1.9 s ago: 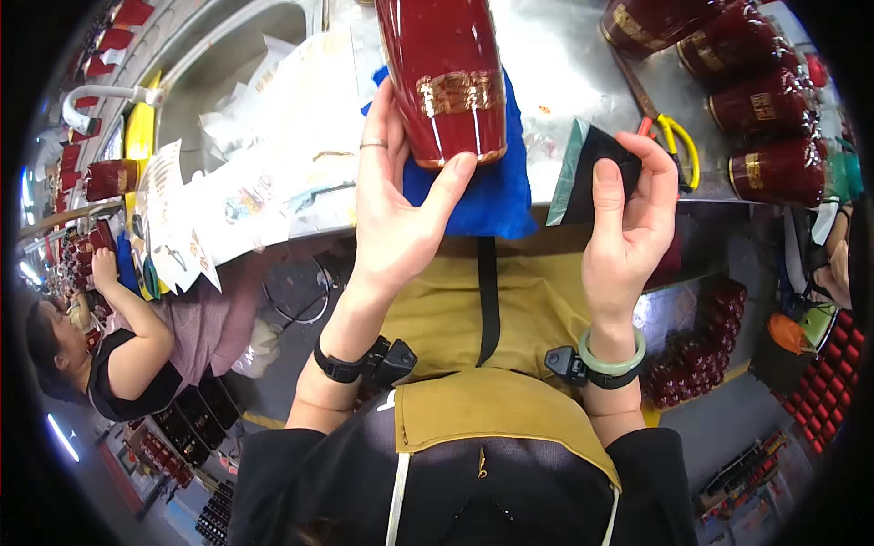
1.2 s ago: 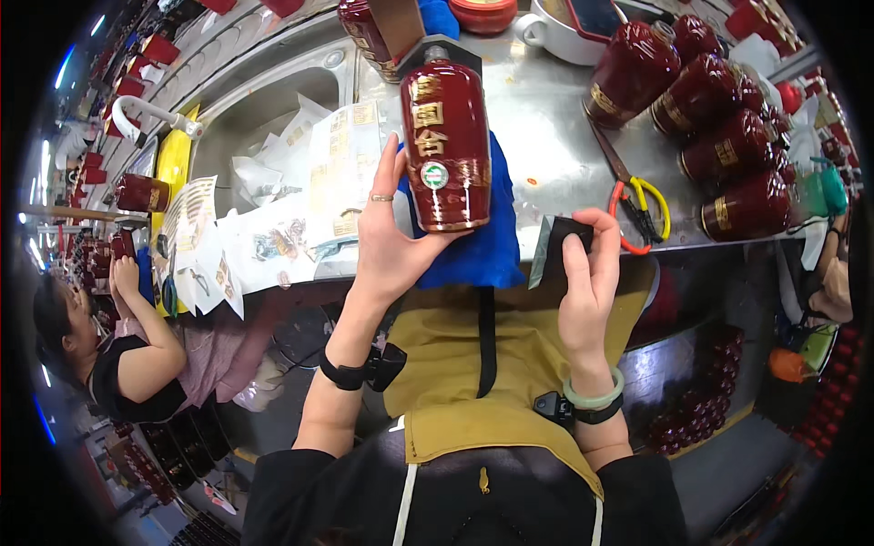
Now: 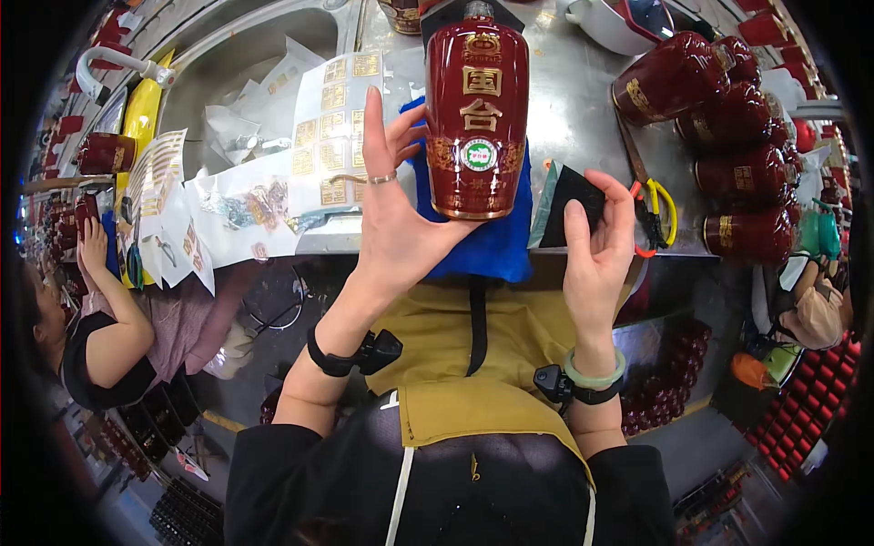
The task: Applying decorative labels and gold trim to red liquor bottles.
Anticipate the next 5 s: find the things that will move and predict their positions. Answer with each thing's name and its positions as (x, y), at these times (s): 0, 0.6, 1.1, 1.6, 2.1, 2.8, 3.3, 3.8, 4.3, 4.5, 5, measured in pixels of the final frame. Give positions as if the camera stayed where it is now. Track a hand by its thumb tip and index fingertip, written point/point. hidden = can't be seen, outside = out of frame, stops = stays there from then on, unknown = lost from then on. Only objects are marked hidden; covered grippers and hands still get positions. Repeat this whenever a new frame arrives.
red liquor bottle with gold lettering: (477, 115) (476, 120) (475, 115) (475, 114) (471, 126) (620, 343) (636, 449) (553, 407) (542, 388) (560, 421) hidden
black and green squeegee: (564, 205) (550, 164) (511, 196) (519, 178) (629, 234) hidden hidden hidden hidden hidden hidden
left hand: (494, 207)/(368, 89) (487, 210)/(374, 101) (478, 204)/(379, 100) (475, 222)/(388, 99) (481, 98)/(474, 85) (640, 330)/(631, 288) (642, 427)/(680, 384) (604, 323)/(631, 314) (576, 329)/(604, 313) (589, 355)/(614, 336) (547, 337)/(579, 303)
right hand: (569, 207)/(584, 174) (559, 175)/(572, 146) (519, 256)/(509, 233) (547, 212)/(534, 201) (615, 248)/(635, 211) (699, 292)/(694, 270) (629, 452)/(629, 449) (548, 409)/(546, 410) (535, 392)/(536, 391) (601, 401)/(603, 401) (776, 212)/(785, 208)

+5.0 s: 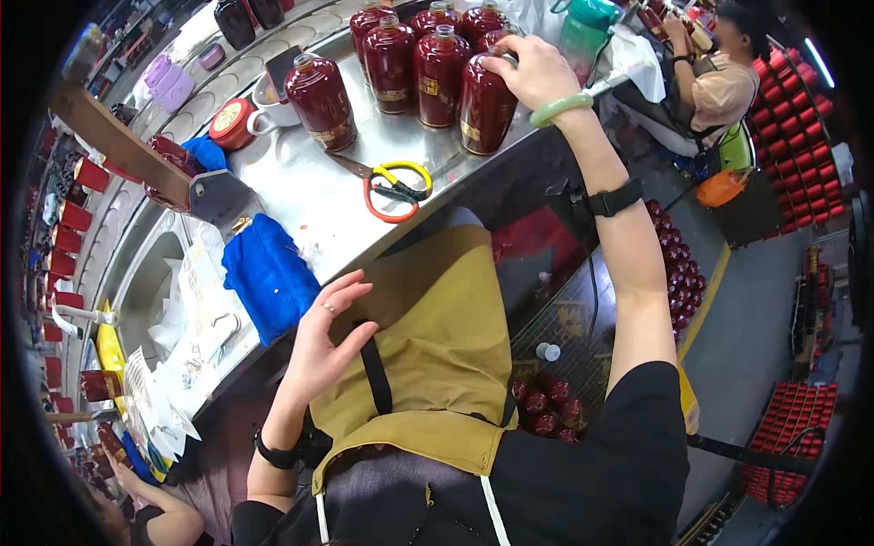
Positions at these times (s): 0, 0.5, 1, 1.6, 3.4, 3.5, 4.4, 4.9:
black and green squeegee: hidden hidden hidden hidden (284, 263) (281, 264) (305, 223) (305, 230)
red liquor bottle with gold lettering: (489, 100) (338, 194) (257, 245) (252, 238) (233, 239) (232, 240) (223, 241) (223, 241)
scissors with red and yellow handles: (382, 180) (382, 180) (382, 180) (382, 180) (382, 180) (382, 180) (382, 180) (396, 168)
left hand: (371, 329)/(370, 288) (353, 304)/(280, 221) (224, 237)/(234, 228) (229, 236)/(228, 224) (271, 287)/(203, 264) (271, 286)/(203, 263) (210, 287)/(174, 255) (191, 351)/(193, 327)
right hand: (486, 61)/(501, 47) (321, 161)/(334, 131) (235, 215)/(248, 208) (235, 218)/(244, 194) (304, 225)/(301, 229) (299, 225)/(297, 228) (322, 219)/(330, 195) (405, 171)/(401, 146)

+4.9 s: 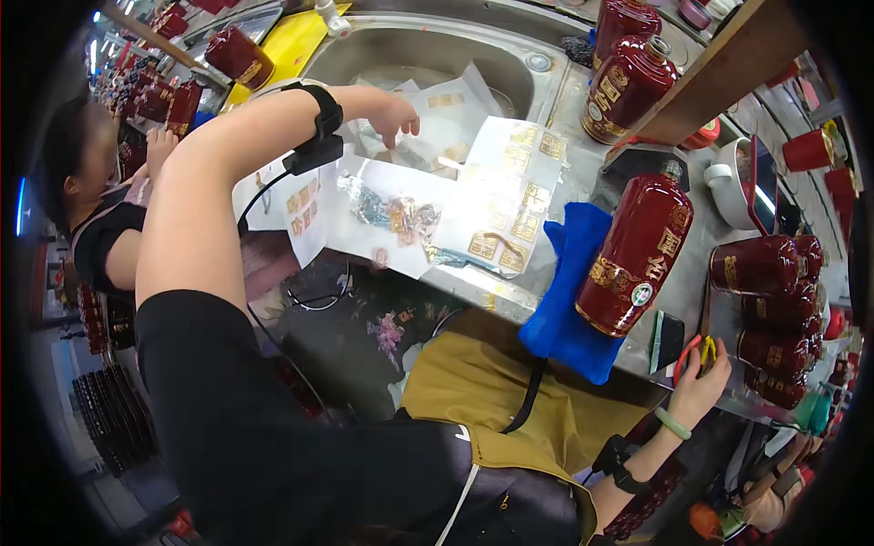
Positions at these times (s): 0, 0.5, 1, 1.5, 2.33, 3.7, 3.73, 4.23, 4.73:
scissors with red and yellow handles: (703, 341) (705, 351) (699, 376) (607, 263) (599, 279) (504, 351) (505, 351) (509, 358) (509, 361)
gold patterned decal strip: (393, 143) (419, 133) (431, 160) (498, 272) (437, 213) (458, 233) (459, 233) (462, 238) (462, 241)
round green and white sticker: hidden hidden hidden (502, 241) (459, 225) (490, 230) (491, 230) (496, 238) (495, 241)
left hand: (385, 148)/(411, 133) (391, 124)/(401, 128) (425, 134)/(391, 152) (492, 272)/(463, 237) (445, 227)/(439, 190) (473, 249)/(457, 209) (474, 249)/(458, 208) (475, 256)/(462, 214) (470, 260)/(467, 213)
right hand: (703, 352)/(722, 339) (694, 367)/(712, 356) (684, 399)/(669, 358) (502, 252)/(538, 236) (540, 264)/(544, 276) (492, 373)/(486, 379) (494, 374)/(485, 379) (506, 386)/(484, 384) (503, 396)/(491, 389)

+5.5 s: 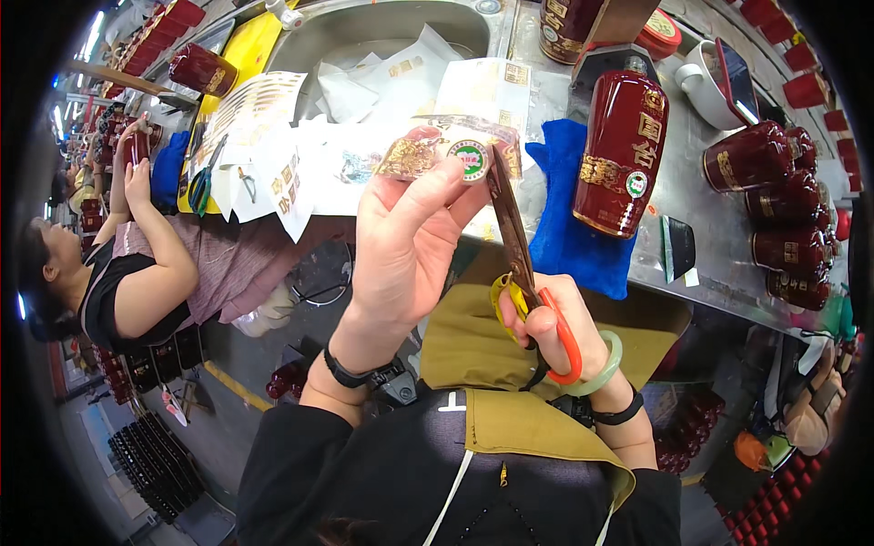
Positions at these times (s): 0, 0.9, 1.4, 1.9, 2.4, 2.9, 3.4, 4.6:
scissors with red and yellow handles: (522, 277) (516, 283) (505, 289) (512, 281) (512, 279) (513, 285) (514, 298) (514, 293)
gold patterned decal strip: (440, 147) (408, 145) (400, 142) (417, 133) (418, 129) (418, 130) (412, 149) (414, 147)
round green and white sticker: (468, 160) (448, 172) (427, 172) (436, 177) (444, 177) (444, 181) (434, 204) (444, 193)
left hand: (443, 163)/(447, 125) (433, 166)/(433, 128) (422, 167)/(433, 123) (432, 173)/(440, 146) (439, 164)/(453, 143) (433, 169)/(447, 140) (438, 190)/(447, 145) (430, 180)/(437, 170)
right hand: (530, 322)/(518, 324) (517, 325)/(518, 326) (488, 328)/(511, 327) (498, 310)/(511, 322) (484, 320)/(512, 323) (501, 315)/(515, 336) (503, 333)/(520, 335) (526, 334)/(518, 346)

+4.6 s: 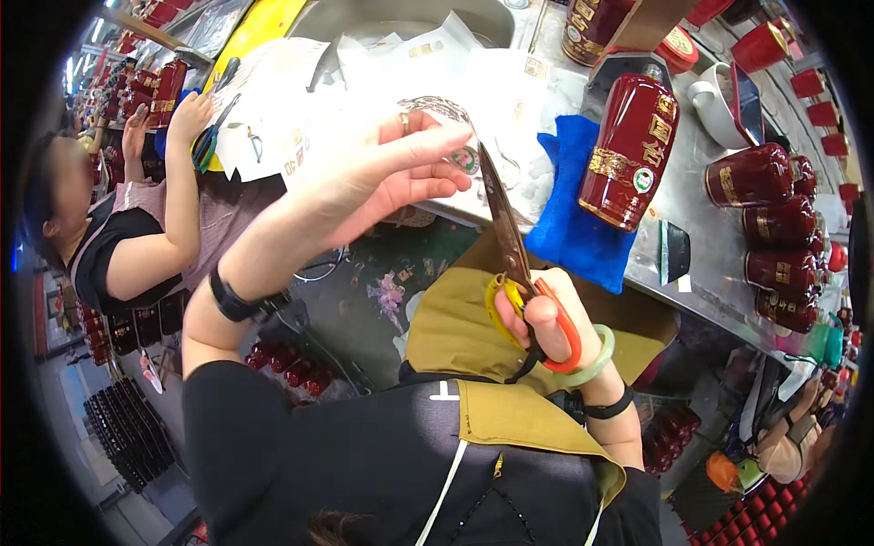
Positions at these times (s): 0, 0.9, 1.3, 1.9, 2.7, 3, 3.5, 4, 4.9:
black and green squeegee: (675, 251) (675, 251) (675, 251) (675, 251) (675, 251) (675, 251) (681, 251) (730, 230) (690, 199)
scissors with red and yellow handles: (518, 270) (497, 259) (496, 260) (499, 263) (642, 281) (719, 270) (726, 260) stops
gold patterned decal strip: (440, 112) (463, 145) (504, 144) (510, 141) hidden hidden hidden hidden hidden
round green and white sticker: (463, 160) (453, 163) (449, 162) (447, 159) (459, 151) (463, 149) (630, 179) (636, 179) (622, 180)
left hand: (453, 143)/(458, 139) (455, 148)/(446, 107) (455, 153)/(451, 116) (454, 154)/(452, 113) (357, 123)/(354, 107) (456, 152)/(451, 121) (621, 177)/(627, 135) (624, 178)/(632, 136) (620, 168)/(594, 103)
right hand: (529, 307)/(515, 327) (486, 294)/(493, 301) (489, 292)/(492, 302) (490, 297)/(496, 310) (616, 313)/(616, 305) (710, 284)/(730, 282) (670, 240)/(695, 225) (721, 219)/(712, 198) (634, 181)/(651, 169)

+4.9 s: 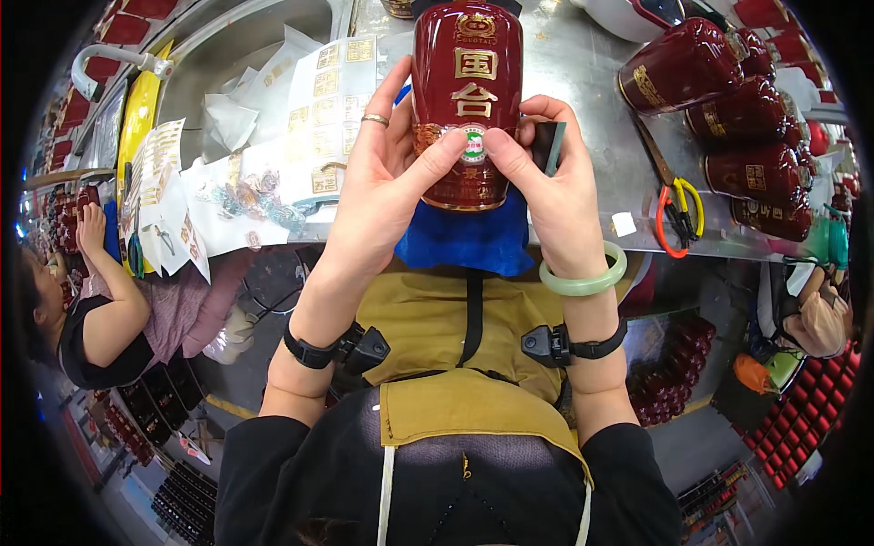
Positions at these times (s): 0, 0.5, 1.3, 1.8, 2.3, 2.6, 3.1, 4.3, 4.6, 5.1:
right hand: (483, 141)/(517, 109) (486, 141)/(518, 112) (483, 141)/(518, 114) (502, 131)/(516, 113) (479, 146)/(514, 115) unknown

